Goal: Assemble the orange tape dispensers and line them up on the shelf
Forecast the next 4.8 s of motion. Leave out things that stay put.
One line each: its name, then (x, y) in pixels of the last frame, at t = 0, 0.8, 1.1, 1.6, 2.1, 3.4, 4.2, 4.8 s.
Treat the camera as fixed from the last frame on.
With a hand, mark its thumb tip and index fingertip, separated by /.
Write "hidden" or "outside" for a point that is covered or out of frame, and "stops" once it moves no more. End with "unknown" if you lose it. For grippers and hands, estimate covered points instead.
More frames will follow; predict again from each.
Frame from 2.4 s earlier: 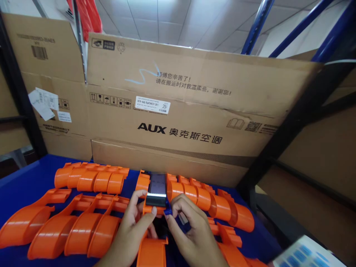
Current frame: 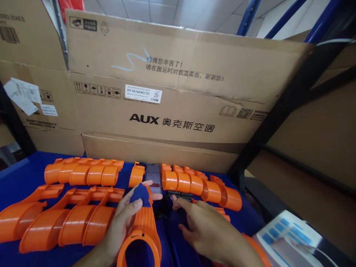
orange tape dispenser body: (142, 234) (141, 233) (142, 231) (157, 216) (158, 215) (152, 192) (155, 209) (122, 165)
large blue plastic cover: (179, 234) (168, 213) (166, 210) (172, 203) (171, 203) (161, 208) (171, 197) (132, 157)
small blue side cap: (140, 196) (140, 198) (142, 198) (145, 205) (146, 212) hidden (166, 169) hidden
left hand: (142, 198)/(146, 179) (140, 202)/(151, 185) (141, 201)/(149, 181) (146, 209)/(141, 181) (148, 217)/(141, 180) (146, 202)/(137, 185) (154, 225)/(144, 212) (122, 174)/(132, 155)
right hand: (186, 225)/(175, 211) (175, 188)/(169, 181) (172, 191)/(163, 183) (167, 208)/(164, 184) (164, 210)/(162, 182) (159, 216)/(158, 190) (175, 192)/(167, 184) (199, 180)/(174, 181)

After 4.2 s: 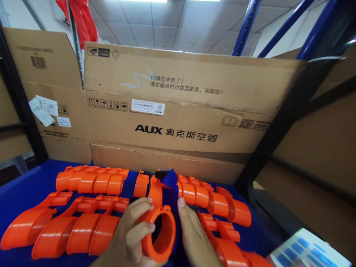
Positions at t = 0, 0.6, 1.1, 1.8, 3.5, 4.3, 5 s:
orange tape dispenser body: (159, 219) (127, 174) (130, 181) stops
orange tape dispenser body: (116, 183) hidden hidden (114, 184) (147, 238) (148, 238) (153, 230)
large blue plastic cover: (175, 208) (137, 166) hidden hidden hidden hidden hidden
serrated metal blade: hidden (181, 212) (181, 212) (181, 212) hidden hidden (175, 191)
left hand: (158, 237)/(148, 222) (127, 183)/(137, 164) (129, 189)/(141, 172) (113, 193)/(130, 169) (154, 202)/(153, 192) (154, 203)/(153, 193) (154, 199)/(151, 189)
right hand: (179, 203)/(171, 194) (202, 191)/(178, 191) stops

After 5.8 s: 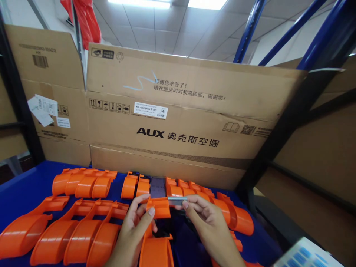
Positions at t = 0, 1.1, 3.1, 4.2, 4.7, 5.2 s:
orange tape dispenser body: (155, 237) (158, 243) (155, 249) (154, 248) (152, 251) (153, 252)
serrated metal blade: (177, 200) (169, 203) (165, 206) (160, 201) (160, 204) (161, 206)
left hand: (154, 205)/(151, 194) (160, 214)/(154, 198) (159, 218)/(154, 198) (159, 212)/(153, 197) (160, 218)/(155, 202) (161, 218)/(156, 202)
right hand: (181, 201)/(182, 202) (177, 208)/(173, 214) (164, 224)/(158, 215) (171, 214)/(168, 208) (195, 223)/(192, 219) (190, 230)/(185, 223)

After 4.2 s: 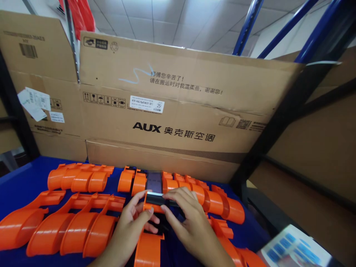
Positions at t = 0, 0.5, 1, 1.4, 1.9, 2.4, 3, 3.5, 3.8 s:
small blue side cap: hidden hidden hidden hidden (177, 202) (171, 210) (163, 209) (163, 209) (160, 205)
left hand: (154, 204)/(149, 191) (155, 210)/(151, 195) (156, 210)/(152, 195) (156, 209)/(153, 195) (157, 207)/(154, 198) (156, 204)/(153, 196) (156, 204)/(152, 197) (155, 203)/(152, 195) (154, 203)/(150, 193)
right hand: (166, 206)/(163, 200) (190, 214)/(187, 211) (185, 221)/(180, 215) (188, 219)/(183, 218) (182, 199)/(181, 201) (171, 205)/(170, 206) (166, 209)/(169, 215) (164, 209)/(167, 216) (163, 211)/(167, 217)

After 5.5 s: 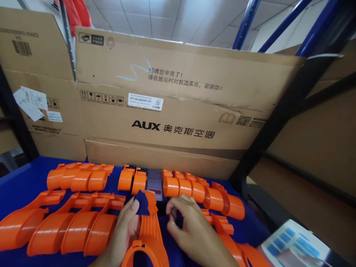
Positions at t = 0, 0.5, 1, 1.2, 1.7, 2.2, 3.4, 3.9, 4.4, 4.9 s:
orange tape dispenser body: hidden (153, 238) (148, 234) (158, 227) (160, 221) (152, 205) (162, 211) (110, 168) (112, 172) (111, 179)
large blue plastic cover: (174, 241) (175, 226) (166, 215) (170, 203) (170, 203) (163, 205) (175, 194) (123, 156) hidden hidden
small blue side cap: hidden (153, 213) (146, 204) (145, 202) (145, 204) hidden (172, 172) hidden hidden hidden
right hand: (177, 217)/(170, 216) (173, 196)/(172, 190) (165, 204)/(164, 208) (167, 201)/(165, 191) (166, 206)/(166, 191) (161, 216)/(163, 187) (179, 196)/(172, 186) (201, 185)/(177, 184) (208, 181)/(185, 181) (210, 180)/(185, 181)

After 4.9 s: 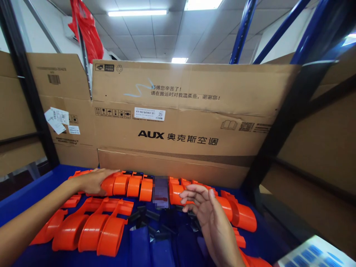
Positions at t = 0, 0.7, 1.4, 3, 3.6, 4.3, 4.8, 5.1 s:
orange tape dispenser body: (107, 185) (120, 167) (174, 233) (138, 219) (139, 219) (139, 219) (145, 224) (148, 227)
serrated metal blade: hidden hidden hidden hidden hidden (160, 206) (170, 201) (176, 199)
left hand: (106, 190)/(121, 170) (119, 182)/(130, 158) (167, 224)/(174, 196) (137, 193)/(136, 183) stops
right hand: (210, 186)/(188, 187) (200, 188)/(186, 188) (186, 188)/(179, 187) unknown

